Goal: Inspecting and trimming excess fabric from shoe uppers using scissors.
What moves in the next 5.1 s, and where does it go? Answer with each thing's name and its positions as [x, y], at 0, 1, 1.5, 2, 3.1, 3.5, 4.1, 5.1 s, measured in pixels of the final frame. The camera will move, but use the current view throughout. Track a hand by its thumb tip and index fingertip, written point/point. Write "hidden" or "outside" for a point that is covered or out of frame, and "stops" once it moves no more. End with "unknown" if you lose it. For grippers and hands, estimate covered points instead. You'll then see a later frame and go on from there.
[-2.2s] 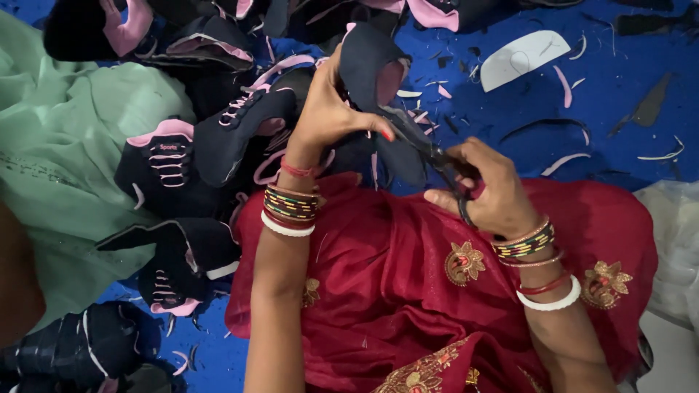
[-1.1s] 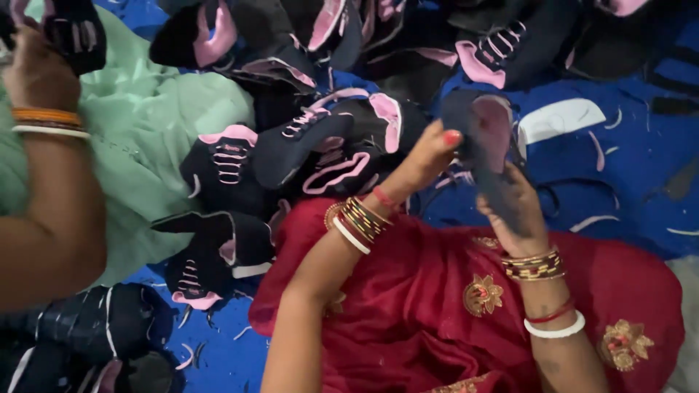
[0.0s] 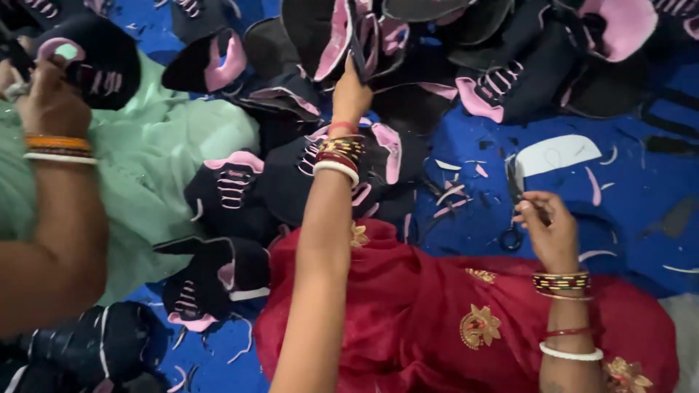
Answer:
navy shoe upper with pink laces: [366, 38] [470, 154] [466, 170] [464, 165] [427, 123] [463, 158] [464, 163] [464, 153]
left hand: [367, 86]/[346, 54] [424, 162]/[418, 112] [418, 199]/[431, 172] [419, 192]/[431, 158] [377, 128]/[394, 113] [424, 168]/[433, 127] [434, 194]/[440, 162] [442, 174]/[430, 126]
right hand: [525, 203]/[527, 195] [491, 190]/[497, 173] [509, 189]/[502, 176] [514, 186]/[508, 159] [557, 174]/[549, 164] [524, 176]/[515, 145] [490, 191]/[511, 156] [502, 184]/[532, 148]

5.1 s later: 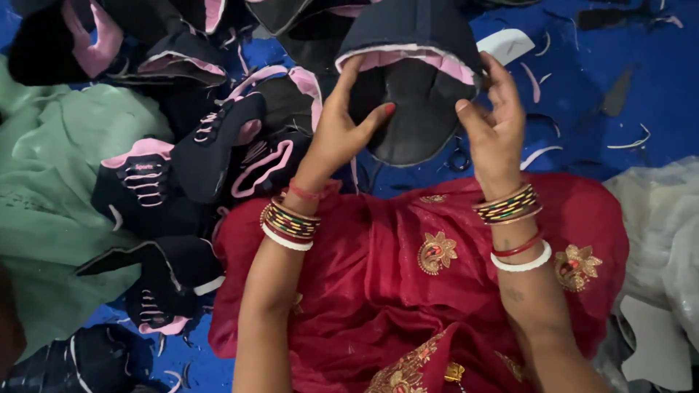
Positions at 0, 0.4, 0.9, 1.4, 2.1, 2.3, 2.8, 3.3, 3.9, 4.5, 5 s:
navy shoe upper with pink laces: [413, 76] [387, 134] [262, 171] [266, 137] [273, 83] stops
navy shoe upper with pink laces: hidden hidden hidden hidden outside [445, 14] [403, 60] [407, 80] [413, 82] [412, 85] [404, 78]
left hand: [391, 108]/[364, 53] [362, 138]/[367, 87] [206, 146]/[221, 104] [182, 36]/[176, 3] [394, 72]/[393, 57] [402, 90]/[413, 76] [402, 125]/[408, 95] [335, 135]/[365, 112] [377, 136]/[387, 94] [381, 128]/[387, 87] [384, 132]/[376, 105]
right hand: [458, 104]/[485, 53] [477, 151]/[461, 117] [484, 111]/[480, 95] [478, 122]/[474, 107] [462, 104]/[442, 98] [487, 90]/[423, 89] [457, 108]/[452, 89] [459, 102]/[457, 72] [469, 82]/[477, 69] [439, 112]/[446, 106] [455, 107]/[463, 92]

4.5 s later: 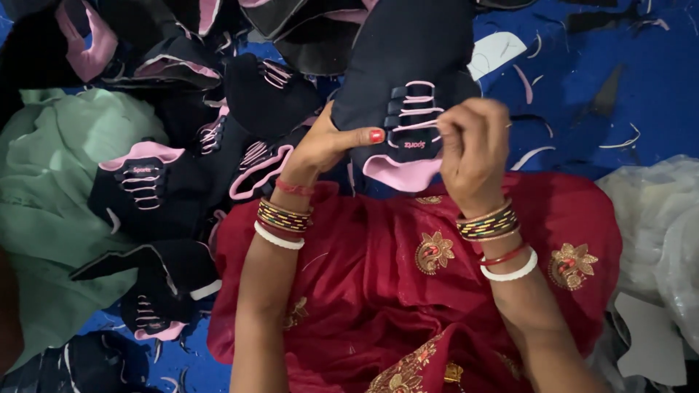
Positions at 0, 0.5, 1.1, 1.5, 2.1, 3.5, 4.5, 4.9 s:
navy shoe upper with pink laces: [408, 93] [400, 86] [408, 86] [408, 81] [434, 87] [413, 89] [409, 87] [412, 94]
left hand: [378, 136]/[383, 94] [380, 140]/[372, 111] [397, 135]/[395, 125] [397, 134]/[393, 122] [415, 142]/[407, 128] [391, 121]/[390, 113] [388, 115]/[389, 113] [385, 116]/[386, 111]
right hand: [436, 121]/[442, 115] [452, 116]/[459, 102] [422, 127]/[420, 119] [440, 108]/[450, 106] [452, 114]/[448, 113] [456, 111]/[458, 102] [437, 132]/[440, 126] [445, 117]/[451, 109]

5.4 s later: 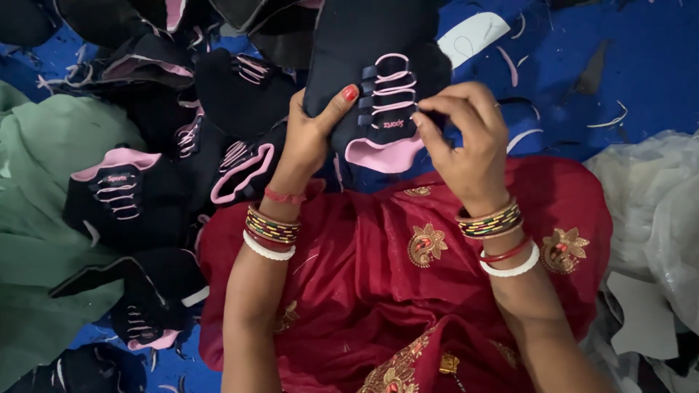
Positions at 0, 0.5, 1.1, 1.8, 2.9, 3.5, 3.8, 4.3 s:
navy shoe upper with pink laces: [244, 87] [244, 87] [244, 87] [244, 87] [256, 82] [392, 149] [424, 77] [423, 87]
navy shoe upper with pink laces: [380, 74] [392, 81] [388, 97] [402, 84] hidden hidden hidden hidden
left hand: [352, 94]/[356, 88] [333, 91]/[350, 95] [336, 82]/[338, 55] [354, 97]/[319, 34] [266, 53]/[174, 14] [392, 116]/[389, 84] [373, 75]/[364, 93] [313, 46]/[316, 24]
right hand: [417, 117]/[423, 107] [460, 92]/[475, 63] [507, 69]/[495, 68] [445, 98]/[472, 50] [484, 74]/[477, 71] [401, 137]/[416, 85] [455, 82]/[484, 70] [462, 90]/[478, 66]

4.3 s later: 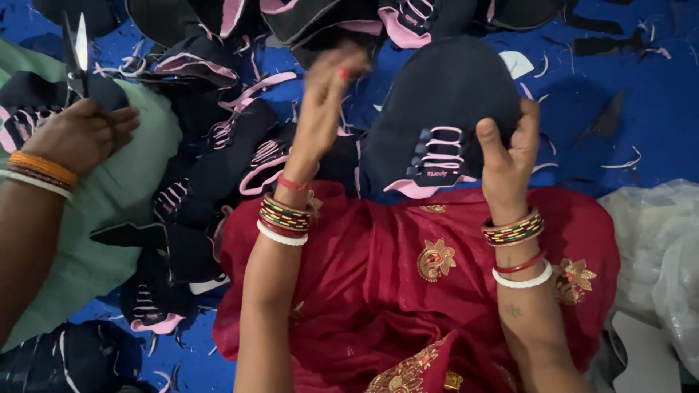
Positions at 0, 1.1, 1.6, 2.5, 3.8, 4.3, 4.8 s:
navy shoe upper with pink laces: [442, 118] [440, 141] [433, 134] [432, 110] [418, 101] stops
left hand: [346, 72]/[351, 54] [404, 146]/[418, 134] [411, 146]/[421, 127] [401, 147]/[409, 123] [396, 131]/[396, 105] [401, 130]/[399, 103] [396, 126]/[398, 105]
right hand: [478, 124]/[494, 105] [488, 119]/[473, 101] [477, 127]/[480, 95] [480, 116]/[485, 78] [479, 123]/[475, 122] [435, 127]/[441, 126] [459, 124]/[457, 126]

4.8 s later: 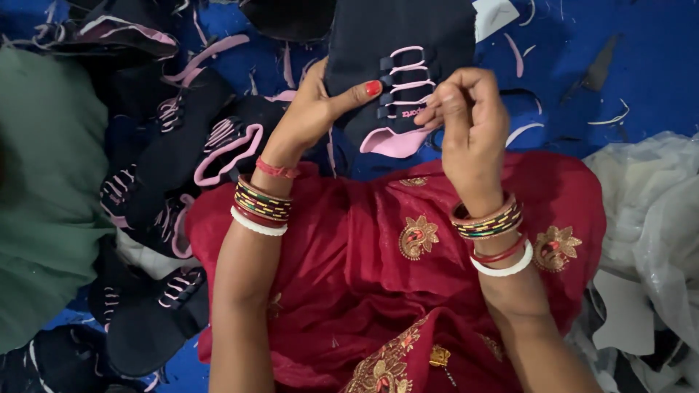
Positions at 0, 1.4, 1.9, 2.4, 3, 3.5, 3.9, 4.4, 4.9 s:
black-handled scissors: [440, 129] [440, 129] [440, 129] [440, 129] [440, 129] [440, 129] [440, 129] [447, 124] [339, 195]
navy shoe upper with pink laces: [402, 63] [431, 77] [419, 69] [403, 56] [395, 63] [404, 83] [377, 53] [344, 29] [338, 19]
left hand: [375, 90]/[376, 65] [384, 86]/[386, 70] [403, 92]/[379, 71] [395, 75]/[374, 61] [392, 75]/[371, 70] [400, 116]/[398, 85] [370, 67]/[372, 53] [328, 31]/[332, 30] [319, 38]/[331, 38]
right hand: [449, 85]/[446, 87] [466, 91]/[471, 58] [464, 73]/[463, 41] [420, 97]/[423, 86] [426, 98]/[430, 98] [405, 96]/[409, 95] [451, 94]/[458, 83] [453, 135]/[464, 115] [414, 180]/[377, 172]

